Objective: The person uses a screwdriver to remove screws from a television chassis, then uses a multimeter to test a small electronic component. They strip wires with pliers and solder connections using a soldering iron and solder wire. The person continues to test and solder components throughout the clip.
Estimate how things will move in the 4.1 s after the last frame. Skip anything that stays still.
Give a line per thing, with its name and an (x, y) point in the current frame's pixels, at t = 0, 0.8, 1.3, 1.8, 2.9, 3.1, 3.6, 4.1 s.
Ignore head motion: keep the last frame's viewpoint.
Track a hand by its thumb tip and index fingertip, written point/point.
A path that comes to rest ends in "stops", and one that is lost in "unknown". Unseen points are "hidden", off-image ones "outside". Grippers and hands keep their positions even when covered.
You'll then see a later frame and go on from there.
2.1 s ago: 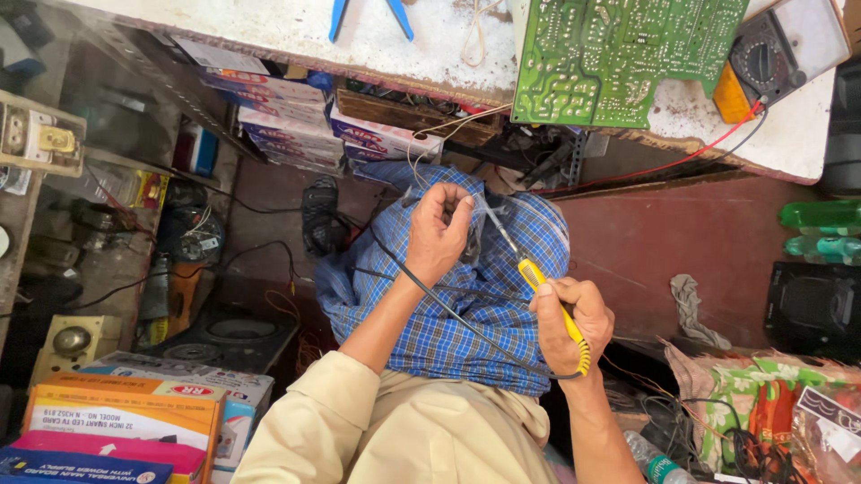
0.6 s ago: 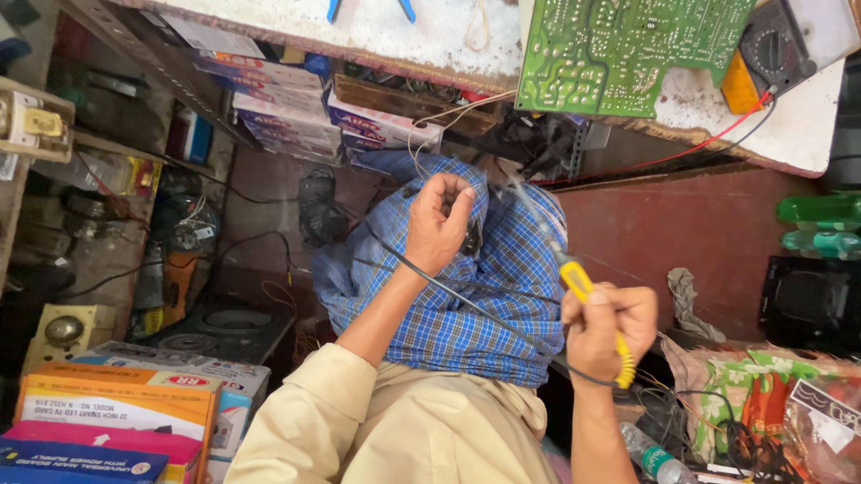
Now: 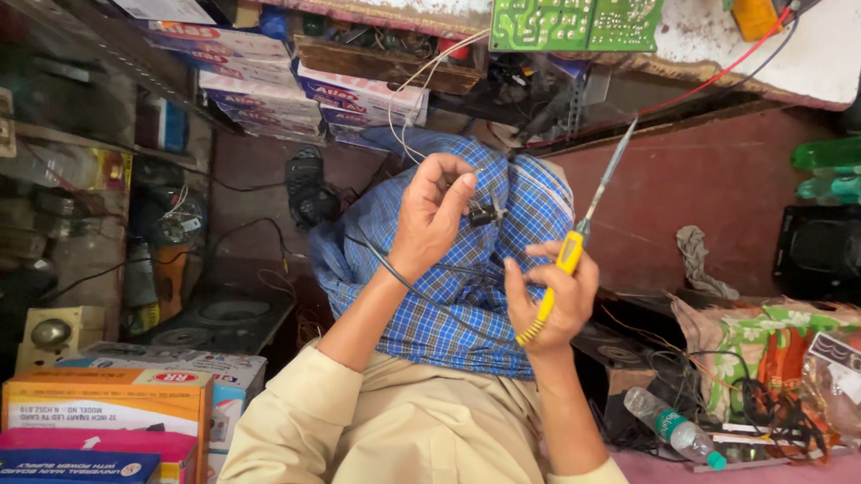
yellow soldering iron: (570, 251) (554, 208) (552, 233) (538, 196) (616, 253) (693, 301) (536, 313) (532, 300)
small black switch with white wires: (482, 212) (485, 235) (469, 233) (470, 221) (480, 211) stops
left hand: (470, 180)/(468, 177) (467, 253)/(462, 245) (453, 228)/(452, 225) (449, 236)/(448, 230) (462, 215)/(460, 215) stops
right hand: (511, 262)/(535, 268) (508, 218)/(524, 235) (506, 239)/(524, 258) (489, 209)/(510, 223) (630, 279)/(627, 239) (726, 328)/(696, 297) (538, 311)/(547, 306) (534, 296)/(542, 295)

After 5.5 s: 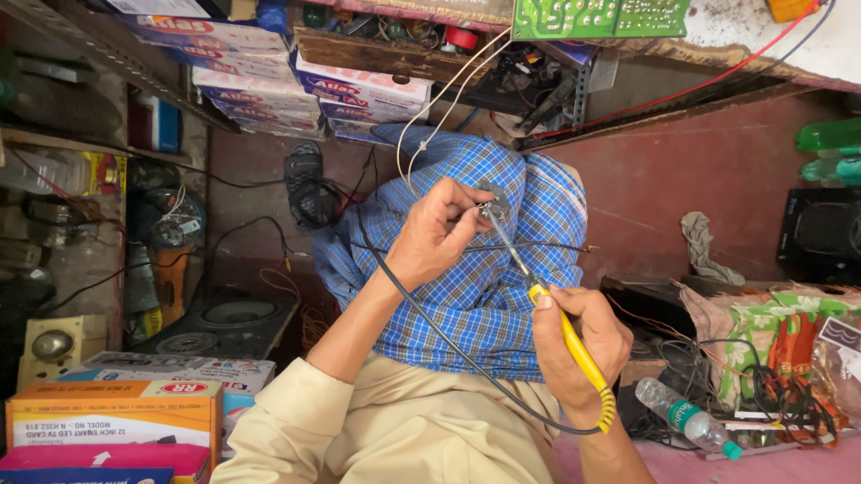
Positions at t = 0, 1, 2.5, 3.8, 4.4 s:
yellow soldering iron: (543, 298) (544, 297) (583, 309) (578, 305) (435, 152)
left hand: (474, 212)/(469, 211) (474, 211)/(469, 210) (473, 208)/(470, 208) (472, 203)/(469, 206) (507, 201)/(508, 176)
right hand: (545, 297)/(556, 297) (547, 297)/(556, 296) (591, 314)/(601, 306) (591, 316)/(599, 300) (410, 189)/(434, 167)

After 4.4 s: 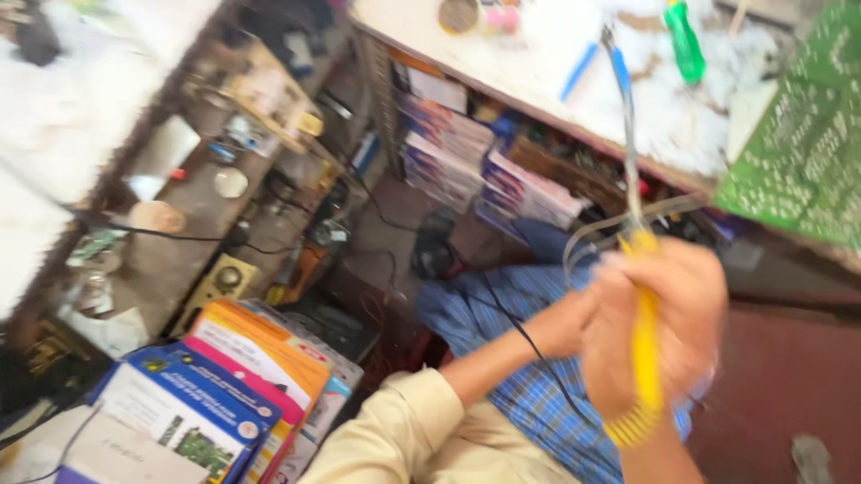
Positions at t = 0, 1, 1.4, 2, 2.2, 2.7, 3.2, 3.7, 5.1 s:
yellow soldering iron: (642, 255) (400, 6) stops
black power cord with plug: hidden hidden hidden (604, 344) (579, 344) (526, 344) (525, 330) (607, 338) (532, 338)
red multimeter probe: hidden hidden hidden hidden hidden hidden (729, 393) (855, 390) (565, 358)
black multimeter probe: hidden hidden hidden hidden hidden hidden (734, 404) outside (657, 317)
left hand: (622, 324)/(631, 304) (599, 301)/(604, 284) (579, 314)/(580, 292) (527, 326)/(529, 318) (525, 357)/(538, 340) (492, 355)/(511, 349) (513, 348)/(522, 337) (598, 333)/(611, 332) (544, 344)/(541, 341)
right hand: (602, 273)/(630, 265) (493, 176)/(494, 155) (635, 366)/(638, 356) (643, 371)/(646, 356) (639, 417)/(630, 391) (832, 324)/(787, 283) (748, 392)/(765, 390) (860, 417)/(859, 380) (664, 347)/(661, 318)

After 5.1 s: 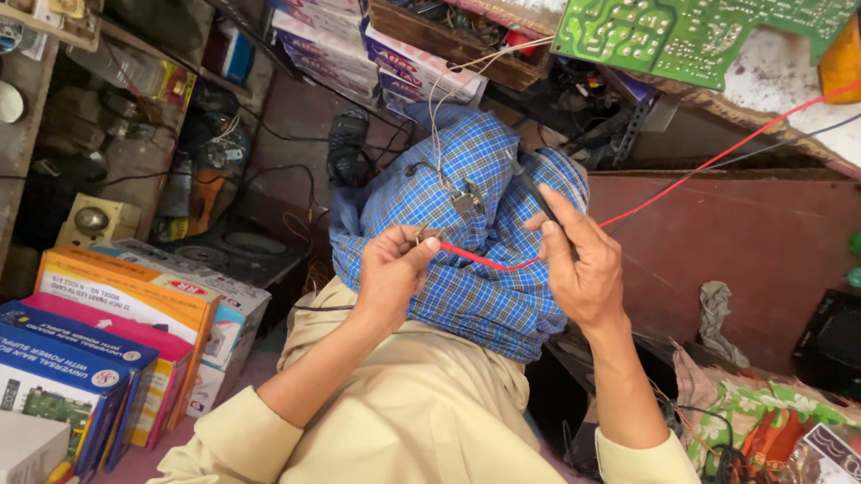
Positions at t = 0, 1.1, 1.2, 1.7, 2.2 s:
small black switch with white wires: (467, 203) (486, 187) (486, 187) (491, 188) (496, 190)
black power cord with plug: (422, 237) (459, 213) (459, 210) (472, 215) (469, 212)
red multimeter probe: (460, 251) (494, 236) stops
black multimeter probe: (535, 196) (510, 188) (509, 185) (524, 200) (626, 145)
left hand: (437, 241)/(436, 239) (467, 220)/(469, 216) (470, 216)/(469, 216) (480, 219)/(482, 213) (476, 222)/(478, 218)
right hand: (542, 226)/(539, 197) (505, 192)/(511, 189) (505, 193)/(511, 192) (516, 199)/(518, 192) (619, 173)/(637, 148)

